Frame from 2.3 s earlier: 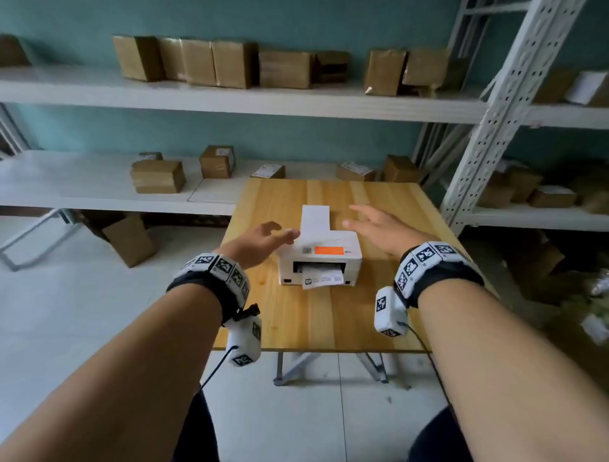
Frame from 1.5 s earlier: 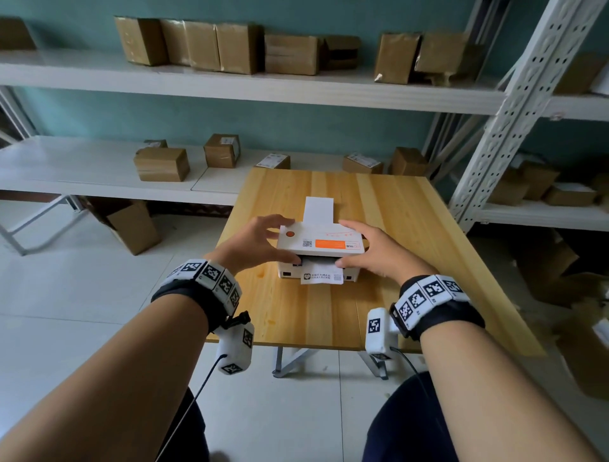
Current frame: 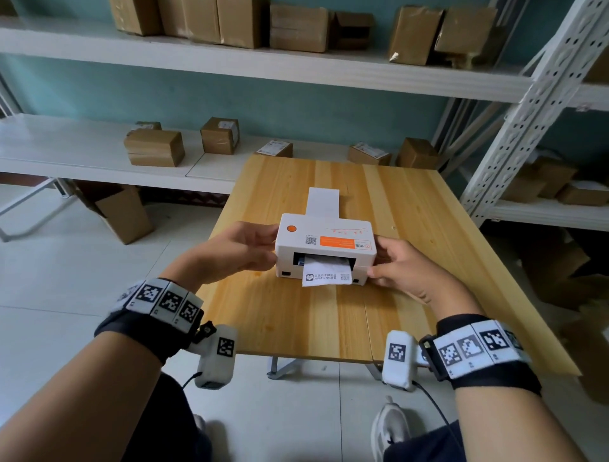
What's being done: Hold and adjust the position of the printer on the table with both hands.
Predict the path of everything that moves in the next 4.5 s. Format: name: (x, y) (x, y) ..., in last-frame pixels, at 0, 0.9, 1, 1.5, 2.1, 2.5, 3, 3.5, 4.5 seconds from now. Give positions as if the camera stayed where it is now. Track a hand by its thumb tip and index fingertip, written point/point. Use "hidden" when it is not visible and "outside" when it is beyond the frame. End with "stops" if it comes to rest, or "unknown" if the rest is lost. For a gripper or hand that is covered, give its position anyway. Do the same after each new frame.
left hand: (273, 255)/(297, 233) (277, 231)/(295, 216) (275, 231)/(294, 217) (274, 230)/(290, 219) (274, 229)/(290, 222) (275, 230)/(292, 222) (274, 229)/(291, 223) (272, 229)/(288, 223) (267, 231)/(282, 223)
right hand: (369, 271)/(354, 239) (373, 244)/(355, 220) (372, 247)/(355, 219) (377, 242)/(360, 228) (376, 246)/(363, 232) (375, 247)/(363, 232) (375, 246)/(363, 231) (375, 246)/(361, 231) (369, 244)/(361, 232)

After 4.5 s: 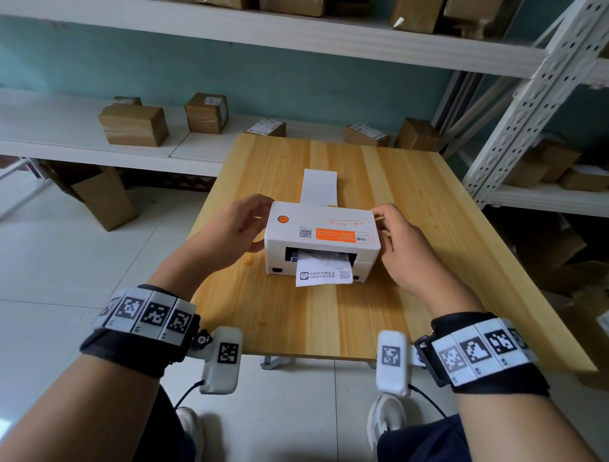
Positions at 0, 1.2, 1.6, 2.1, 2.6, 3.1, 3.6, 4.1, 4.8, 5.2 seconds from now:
left hand: (260, 217)/(276, 208) (264, 215)/(277, 201) (264, 213)/(278, 200) (268, 236)/(282, 202) (287, 257)/(279, 197) (285, 263)/(282, 199) (285, 261)/(283, 201) (286, 265)/(281, 200) stops
right hand: (373, 231)/(364, 218) (380, 225)/(364, 214) (360, 223)/(362, 205) (348, 260)/(366, 209) (349, 269)/(371, 210) (345, 261)/(373, 210) (346, 258)/(375, 208) (346, 262)/(375, 208) (342, 280)/(378, 197) (331, 304)/(333, 284)

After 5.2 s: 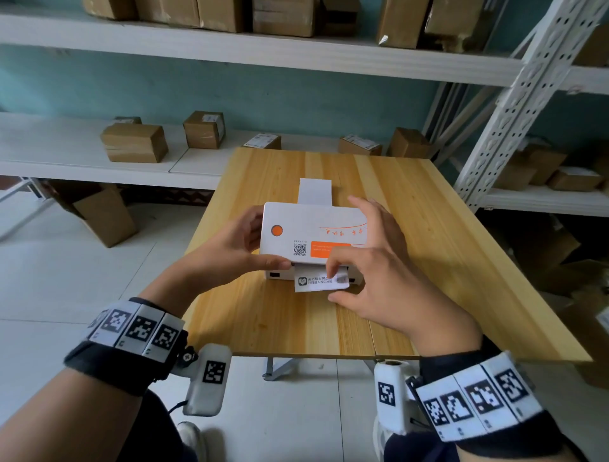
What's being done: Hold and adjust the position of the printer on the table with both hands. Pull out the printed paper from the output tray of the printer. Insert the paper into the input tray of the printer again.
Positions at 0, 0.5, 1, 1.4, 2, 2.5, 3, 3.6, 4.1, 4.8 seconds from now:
printed shipping label: (321, 279) (319, 272) (337, 240) (341, 236) (389, 213) (402, 216) (390, 257) (385, 258) (385, 270) (385, 270)
right hand: (328, 302)/(330, 283) (332, 275)/(333, 273) (364, 232)/(363, 234) (381, 216)/(385, 216) (407, 224)/(402, 209) (409, 245)/(417, 205) (402, 288)/(396, 265) (396, 265)/(393, 249) (387, 243)/(372, 248) (381, 227)/(367, 223)

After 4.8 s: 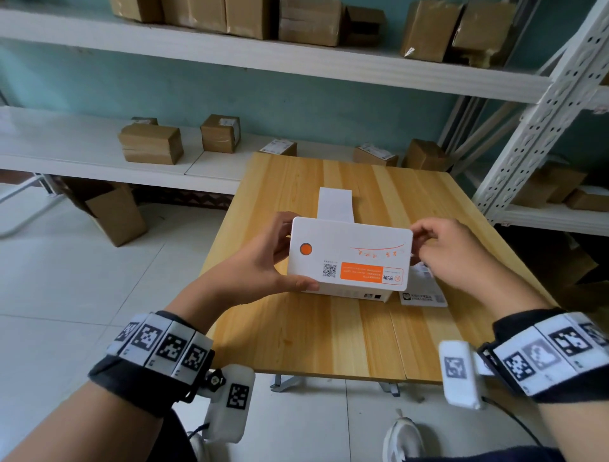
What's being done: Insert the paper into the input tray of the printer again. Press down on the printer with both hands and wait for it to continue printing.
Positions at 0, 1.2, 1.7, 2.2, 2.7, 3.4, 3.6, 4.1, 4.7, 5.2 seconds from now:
white label sheet with yellow mark: (335, 205) (335, 205) (337, 202) (345, 198) (351, 203) (345, 202) (347, 202) (354, 198) (345, 206) (346, 211)
left hand: (312, 285)/(304, 228) (314, 284)/(304, 231) (314, 285)/(304, 233) (316, 287)/(306, 234) (314, 289)/(306, 234) (316, 289)/(306, 235) (316, 291)/(310, 238) (317, 289)/(312, 240) stops
right hand: (411, 244)/(397, 239) (355, 231)/(349, 216) (348, 224)/(347, 228) (362, 226)/(362, 225) (399, 208)/(376, 212) (399, 212)/(376, 252) (399, 213)/(375, 250) (393, 218)/(370, 238) (393, 221)/(372, 247) (390, 222)/(377, 251)

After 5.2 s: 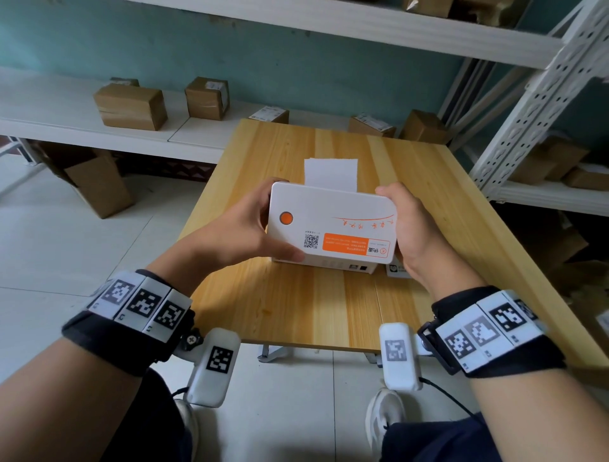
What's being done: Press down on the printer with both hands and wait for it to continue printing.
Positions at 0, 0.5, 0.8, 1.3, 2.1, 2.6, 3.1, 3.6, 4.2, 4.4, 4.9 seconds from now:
white label sheet with yellow mark: (331, 176) (332, 174) (332, 174) (331, 176) (338, 267) (333, 274) (330, 265) (325, 267) (335, 267) stops
left hand: (300, 261)/(297, 204) (300, 258)/(304, 201) (298, 259)/(303, 198) (298, 256)/(306, 210) (300, 256)/(304, 205) (300, 255)/(305, 202) (299, 253)/(301, 205) (298, 254)/(294, 208) (301, 263)/(298, 171) (304, 257)/(300, 185) (303, 252)/(295, 187)
right hand: (377, 187)/(362, 219) (378, 187)/(377, 217) (378, 189)/(368, 216) (375, 188)/(366, 212) (378, 182)/(352, 207) (384, 177)/(349, 208) (399, 181)/(365, 198) (406, 187)/(368, 210) (405, 182)/(364, 199) (402, 181)/(359, 199) (396, 181)/(359, 197)

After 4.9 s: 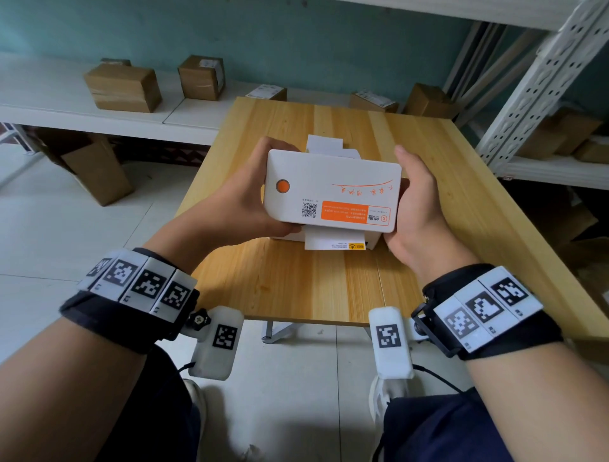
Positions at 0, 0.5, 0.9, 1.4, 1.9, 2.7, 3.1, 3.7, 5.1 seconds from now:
left hand: (302, 227)/(292, 160) (299, 225)/(291, 159) (297, 226)/(291, 162) (296, 234)/(290, 157) (305, 246)/(311, 203) (309, 240)/(312, 241) (309, 243)/(306, 248) (311, 246)/(302, 250) (287, 226)/(285, 158)
right hand: (398, 150)/(359, 170) (395, 148)/(356, 170) (389, 148)/(352, 171) (373, 152)/(351, 168) (376, 154)/(353, 173) (377, 160)/(355, 179) (362, 158)/(346, 170) (358, 162)/(347, 172) (363, 158)/(349, 170)

